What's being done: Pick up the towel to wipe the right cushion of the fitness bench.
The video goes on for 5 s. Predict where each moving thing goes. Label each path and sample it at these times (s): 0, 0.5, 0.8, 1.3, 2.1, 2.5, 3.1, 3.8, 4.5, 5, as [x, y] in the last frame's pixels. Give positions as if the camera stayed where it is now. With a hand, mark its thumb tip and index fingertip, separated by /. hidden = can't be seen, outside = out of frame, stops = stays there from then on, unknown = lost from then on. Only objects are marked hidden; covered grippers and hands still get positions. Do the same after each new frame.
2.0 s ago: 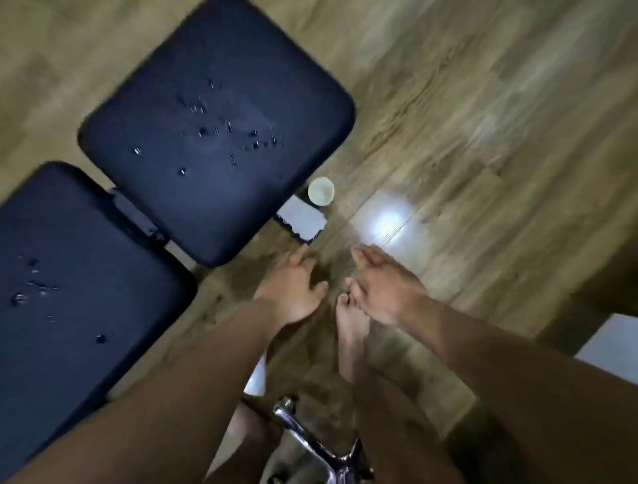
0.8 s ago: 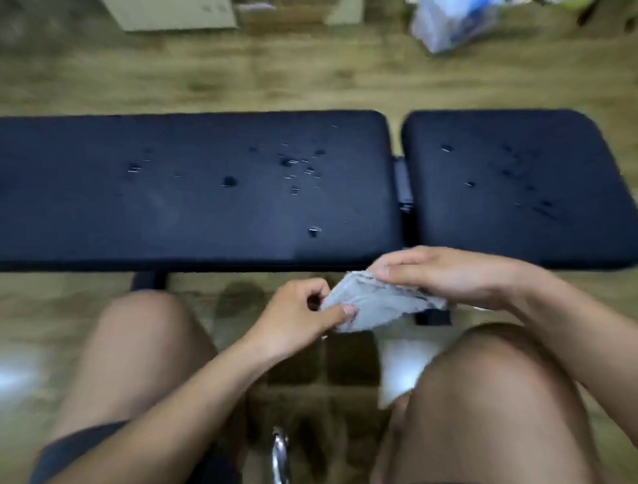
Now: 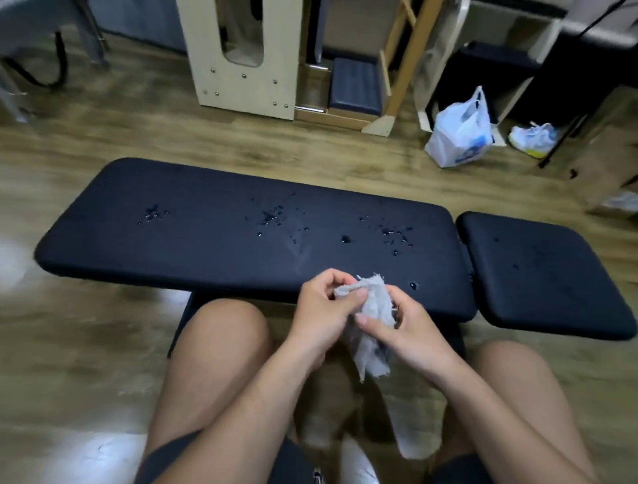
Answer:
small light gray towel: [372, 321] [575, 336] outside [597, 293] [608, 309] [566, 245] [604, 311] [594, 298] [562, 246] [556, 243]
left hand: [363, 295]/[358, 292] [512, 327]/[503, 305] [522, 305]/[503, 281] [514, 302]/[495, 280] stops
right hand: [356, 320]/[361, 298] [615, 316]/[612, 313] outside [600, 301]/[592, 286] [610, 322]/[600, 307] [571, 250]/[564, 237] [601, 315]/[590, 299] [595, 308]/[585, 293] [570, 258]/[563, 247] [560, 246]/[555, 235]

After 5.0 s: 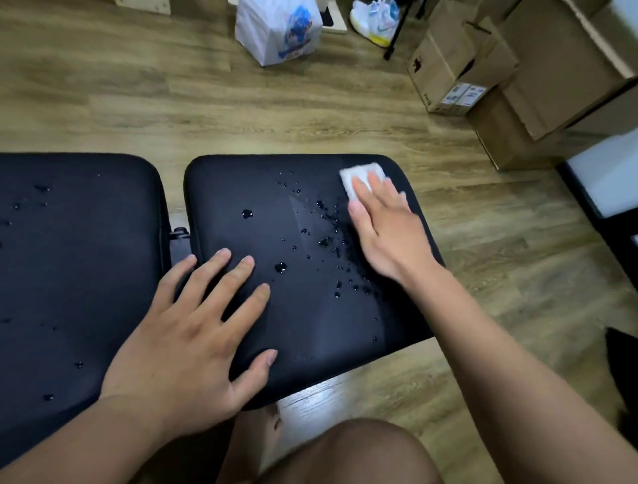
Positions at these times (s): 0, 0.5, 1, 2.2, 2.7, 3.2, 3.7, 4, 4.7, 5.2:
small light gray towel: [364, 184] [400, 286] [334, 154] [371, 318] [312, 156] [346, 276] [303, 194] [316, 317] [287, 289] [223, 177]
left hand: [264, 349]/[248, 289] [265, 351]/[250, 290] [265, 351]/[249, 291] [264, 351]/[248, 292] [264, 350]/[250, 289] [264, 349]/[249, 290] [264, 351]/[251, 292] [269, 337]/[252, 291] [251, 318]/[239, 273] [237, 303]/[221, 242]
right hand: [356, 199]/[356, 175] [397, 322]/[385, 281] [327, 163]/[329, 142] [362, 360]/[356, 308] [301, 170]/[309, 143] [326, 312]/[334, 261] [279, 227]/[293, 188] [291, 367]/[306, 304] [259, 347]/[270, 289] [187, 198]/[196, 155]

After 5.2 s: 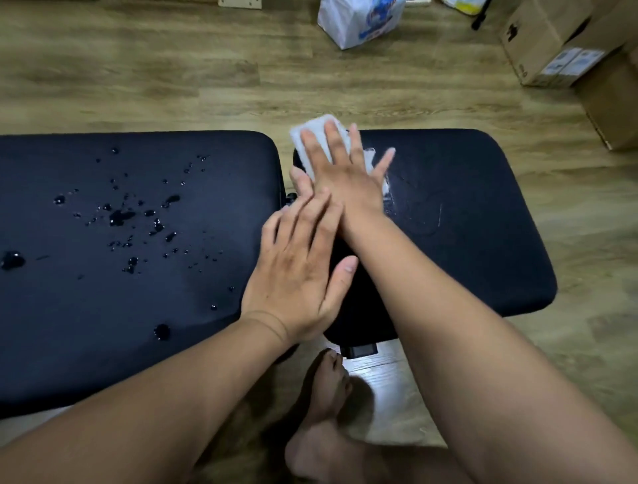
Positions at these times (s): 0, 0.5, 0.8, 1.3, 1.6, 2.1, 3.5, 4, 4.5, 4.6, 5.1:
small light gray towel: [327, 150] [366, 272] [319, 179] [366, 287] [374, 278] [366, 161] [407, 157] [297, 142] [296, 146] [298, 163] [396, 127]
left hand: [348, 253]/[332, 203] [346, 257]/[339, 224] [336, 242]/[334, 207] [338, 241]/[335, 208] [343, 244]/[341, 235] [348, 247]/[340, 230] [350, 254]/[336, 242] [347, 257]/[334, 244] stops
right hand: [298, 169]/[305, 131] [324, 317]/[329, 258] [300, 208]/[295, 166] [337, 338]/[338, 285] [346, 314]/[347, 267] [349, 189]/[354, 155] [383, 175]/[387, 146] [289, 157]/[279, 163] [287, 156]/[286, 164] [290, 172]/[289, 182] [411, 125]/[413, 127]

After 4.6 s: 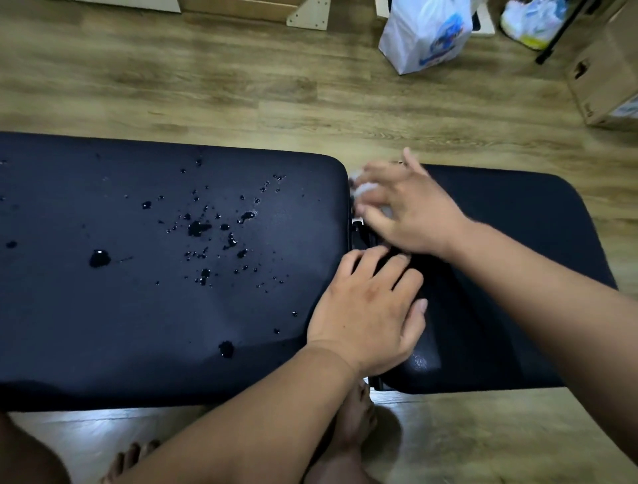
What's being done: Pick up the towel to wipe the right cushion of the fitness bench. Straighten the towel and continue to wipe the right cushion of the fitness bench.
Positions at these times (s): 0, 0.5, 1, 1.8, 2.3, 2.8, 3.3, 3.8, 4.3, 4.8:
small light gray towel: [369, 193] [469, 164] [622, 295] [472, 382] [626, 342] [506, 359] [411, 307] [422, 320] outside outside
left hand: [416, 298]/[402, 282] [413, 300]/[400, 282] [416, 301]/[401, 278] [418, 292]/[402, 274] [420, 290]/[402, 273] [413, 299]/[403, 288] [311, 466]/[324, 382] [305, 459]/[325, 380] outside outside
right hand: [362, 202]/[355, 209] [488, 165]/[485, 165] [636, 292]/[604, 308] [394, 380]/[444, 354] [577, 339]/[589, 314] [487, 411]/[498, 339] [387, 337]/[371, 284] [384, 367]/[371, 333] outside outside

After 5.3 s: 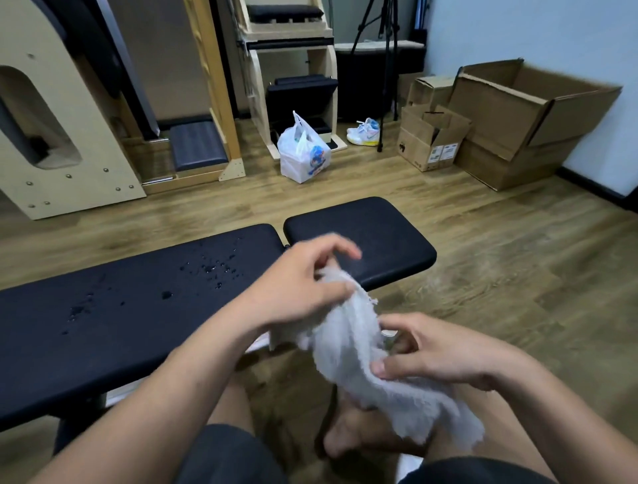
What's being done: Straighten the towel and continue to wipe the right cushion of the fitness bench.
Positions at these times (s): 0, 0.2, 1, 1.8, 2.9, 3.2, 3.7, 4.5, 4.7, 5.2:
small light gray towel: [361, 359] [352, 345] [348, 329] [351, 341] [340, 266] [334, 265] [319, 230] [335, 206] [391, 206] [373, 250]
left hand: [352, 278]/[355, 254] [307, 259]/[305, 256] [315, 327]/[322, 335] [336, 348]/[337, 304] [313, 261]/[309, 259] [304, 281]/[303, 263] [303, 279]/[300, 257] [302, 278]/[302, 263] stops
right hand: [363, 366]/[366, 354] [359, 313]/[351, 309] [375, 309]/[371, 308] [382, 301]/[388, 284] [360, 251]/[363, 237] [322, 261]/[323, 254] [314, 233]/[307, 230] [343, 205]/[341, 207] [397, 211]/[396, 214] [386, 260]/[380, 255]

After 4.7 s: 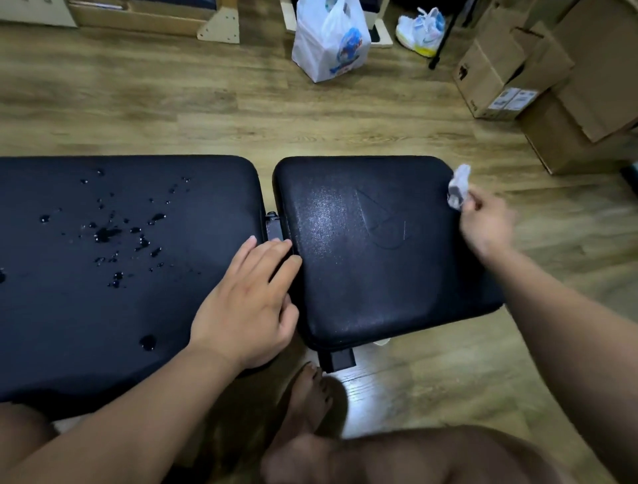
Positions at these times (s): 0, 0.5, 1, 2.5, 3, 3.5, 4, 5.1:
small light gray towel: [460, 187] [417, 269] [319, 305] [237, 210] [228, 206] [208, 155] [249, 400] [194, 169]
left hand: [283, 298]/[291, 260] [282, 296]/[287, 262] [270, 289]/[287, 263] [64, 369]/[78, 326] [64, 370]/[80, 328] [64, 371]/[79, 326] [60, 371]/[74, 326] [63, 367]/[74, 325]
right hand: [470, 202]/[461, 201] [436, 298]/[423, 278] [291, 347]/[280, 332] [234, 226]/[254, 191] [224, 236]/[247, 209] [217, 173]/[232, 154] [246, 391]/[263, 353] [157, 170]/[186, 156]

